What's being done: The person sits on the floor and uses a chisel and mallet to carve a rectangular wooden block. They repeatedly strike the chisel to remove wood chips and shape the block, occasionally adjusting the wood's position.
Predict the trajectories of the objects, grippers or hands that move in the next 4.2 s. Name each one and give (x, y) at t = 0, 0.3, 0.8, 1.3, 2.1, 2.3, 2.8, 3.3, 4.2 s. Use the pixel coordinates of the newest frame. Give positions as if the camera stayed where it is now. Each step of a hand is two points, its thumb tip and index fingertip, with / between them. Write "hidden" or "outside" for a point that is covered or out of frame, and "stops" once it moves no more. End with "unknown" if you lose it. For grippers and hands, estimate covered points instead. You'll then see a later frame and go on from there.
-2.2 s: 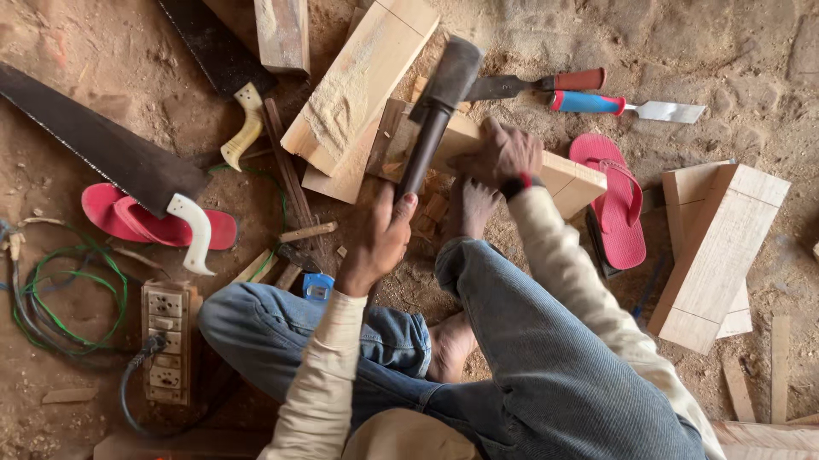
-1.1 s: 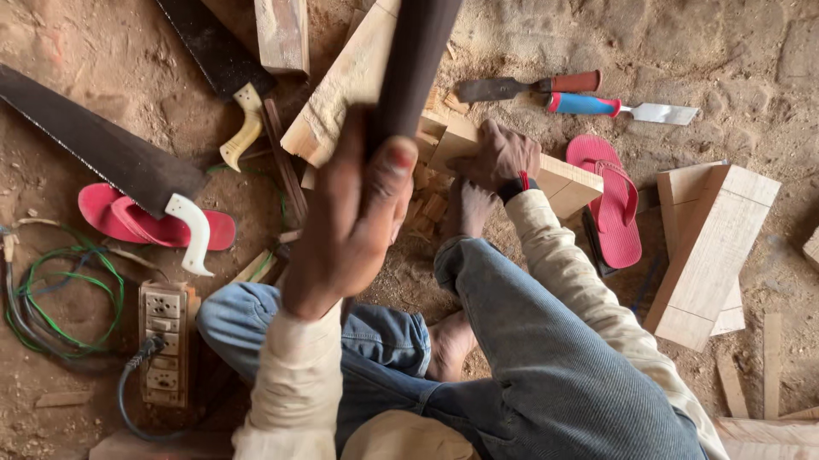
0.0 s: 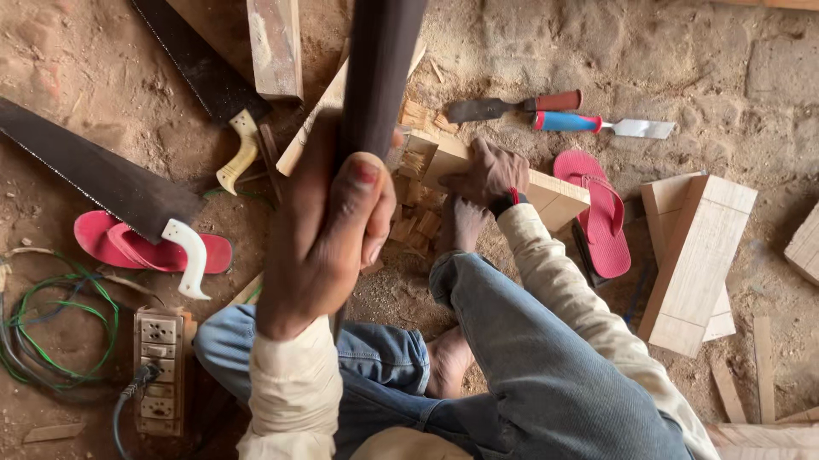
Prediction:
long-handled steel adze hammer: (375, 89) (408, 180) (406, 115) (349, 99) (404, 118) (391, 173) (403, 157) (363, 102) (365, 197)
left hand: (354, 188)/(381, 182) (406, 204)/(411, 215) (389, 198)/(395, 200) (341, 190)/(367, 182) (386, 194)/(395, 205) (390, 209)/(389, 219) (390, 203)/(396, 211) (351, 179)/(373, 179) (362, 232)/(375, 229)

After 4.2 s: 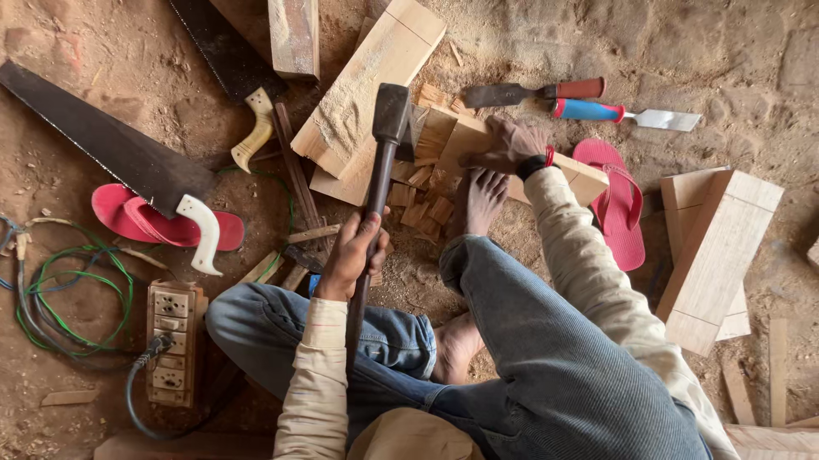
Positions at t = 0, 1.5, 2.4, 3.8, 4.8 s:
long-handled steel adze hammer: (380, 179) (415, 90) (424, 171) (387, 190) (397, 183)
notched wooden block: (505, 161) (504, 163) (506, 162) (509, 161) (493, 183)
left hand: (376, 214)/(389, 212) (399, 162)/(408, 168) (419, 189)/(420, 199) (386, 223)/(388, 229) (395, 216)/(398, 218)
right hand: (460, 165)/(493, 139) (458, 167)/(494, 146) (458, 165)/(494, 142) (443, 135)/(463, 99) (468, 163)/(496, 131)

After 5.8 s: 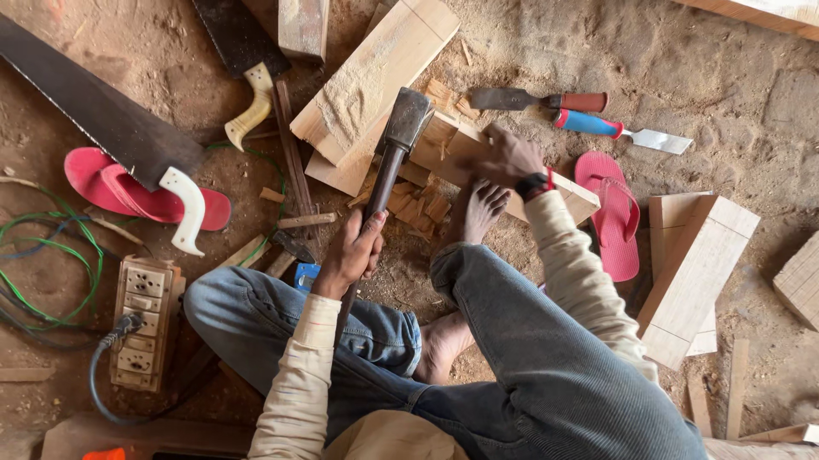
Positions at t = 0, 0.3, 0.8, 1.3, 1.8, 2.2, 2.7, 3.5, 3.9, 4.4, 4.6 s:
long-handled steel adze hammer: (385, 181) (392, 161) (411, 144) (415, 163) (422, 134) (432, 105) (425, 114) (421, 125) (400, 105) (408, 143) (413, 114)
notched wooden block: (499, 169) (493, 174) (494, 180) stops
left hand: (380, 213)/(384, 218) (390, 201)/(389, 208) (407, 181)/(408, 187) (409, 188)/(411, 192) (413, 180)/(416, 186) (414, 168)/(415, 174) (406, 173)/(412, 182) (409, 177)/(414, 184) (384, 169)/(396, 171) (401, 193)/(408, 201) (392, 183)/(399, 188)
right hand: (465, 165)/(486, 142) (444, 176)/(481, 156) stops

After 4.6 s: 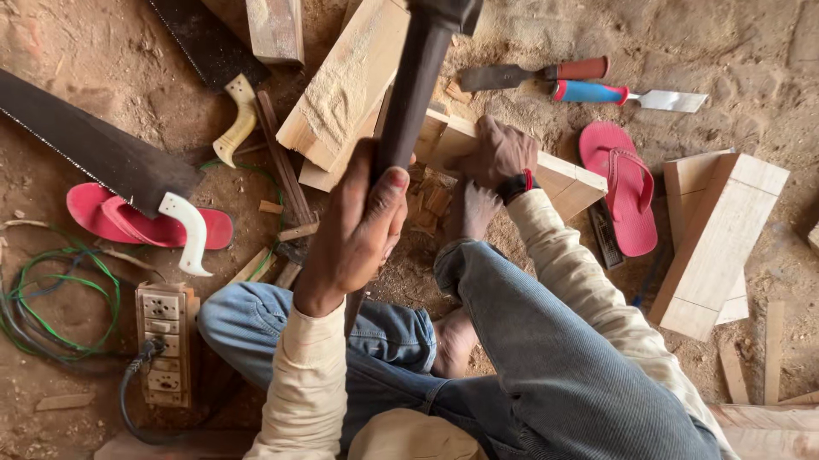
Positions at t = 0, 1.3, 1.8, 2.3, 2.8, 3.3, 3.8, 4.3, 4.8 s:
long-handled steel adze hammer: (406, 112) (423, 133) (437, 96) (409, 94) (396, 132) (408, 169) (424, 125) (386, 90) (414, 109)
left hand: (393, 186)/(401, 188) (413, 188)/(415, 181) (413, 188)/(415, 172) (400, 159)/(409, 161) (394, 176)/(398, 182) (406, 188)/(400, 195) (413, 180)/(414, 186) (380, 167)/(391, 170) (398, 180)/(405, 185)

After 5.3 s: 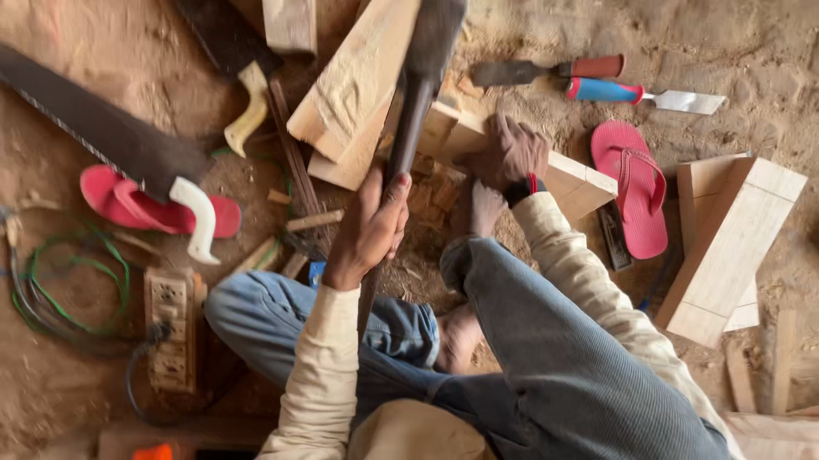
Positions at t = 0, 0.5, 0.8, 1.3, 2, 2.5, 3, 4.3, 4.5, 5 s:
long-handled steel adze hammer: (407, 134) (421, 152) (439, 92) (416, 111) (392, 102) (405, 128) (402, 152) (415, 110) (418, 131) (378, 174)
left hand: (407, 178)/(409, 189) (413, 187)/(411, 197) (411, 175)/(415, 174) (404, 170)/(410, 178) (384, 170)/(395, 178) (397, 183)/(401, 192) (398, 188)/(403, 201) (403, 168)/(416, 178) (411, 181)/(414, 197) (380, 211)/(380, 220)
right hand: (456, 164)/(490, 133) (456, 166)/(490, 132) (454, 164)/(492, 131) (452, 163)/(488, 129) (453, 165)/(489, 134) (452, 163)/(491, 124) (454, 160)/(488, 131) (453, 162)/(489, 131) (453, 163)/(488, 132) (456, 138)/(484, 102)

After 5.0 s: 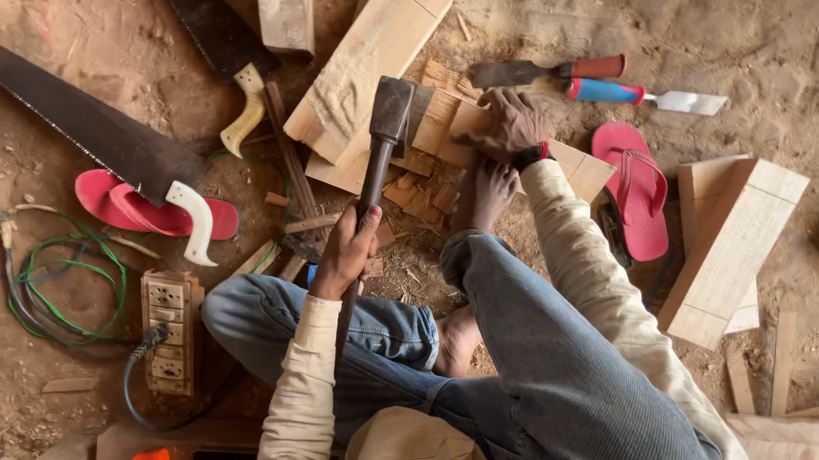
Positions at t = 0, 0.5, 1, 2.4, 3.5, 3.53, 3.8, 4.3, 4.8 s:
long-handled steel adze hammer: (376, 172) (386, 175) (378, 169) (383, 160) (382, 169) (383, 170) (330, 138) (246, 241) (262, 291)
notched wooden block: (512, 147) (504, 147) (517, 162) (488, 198) (489, 174) stops
chisel with blue and red handle: (642, 96) (642, 96) (642, 96) (642, 96) (636, 98) (638, 98) (731, 35) (483, 74) (468, 81)
left hand: (378, 211)/(378, 220) (384, 212)/(384, 223) (379, 204)/(375, 217) (390, 196)/(387, 202) (397, 215)/(403, 203) (400, 215)/(403, 203) (380, 227)/(371, 194) (356, 203)/(337, 196) (372, 234)/(343, 228)
right hand: (456, 136)/(485, 99) (437, 113)/(455, 86) (426, 121)/(442, 86) (559, 195)/(577, 189) (595, 97)/(598, 68) (597, 96)/(597, 67) outside (496, 39)/outside (479, 12)/(495, 23)

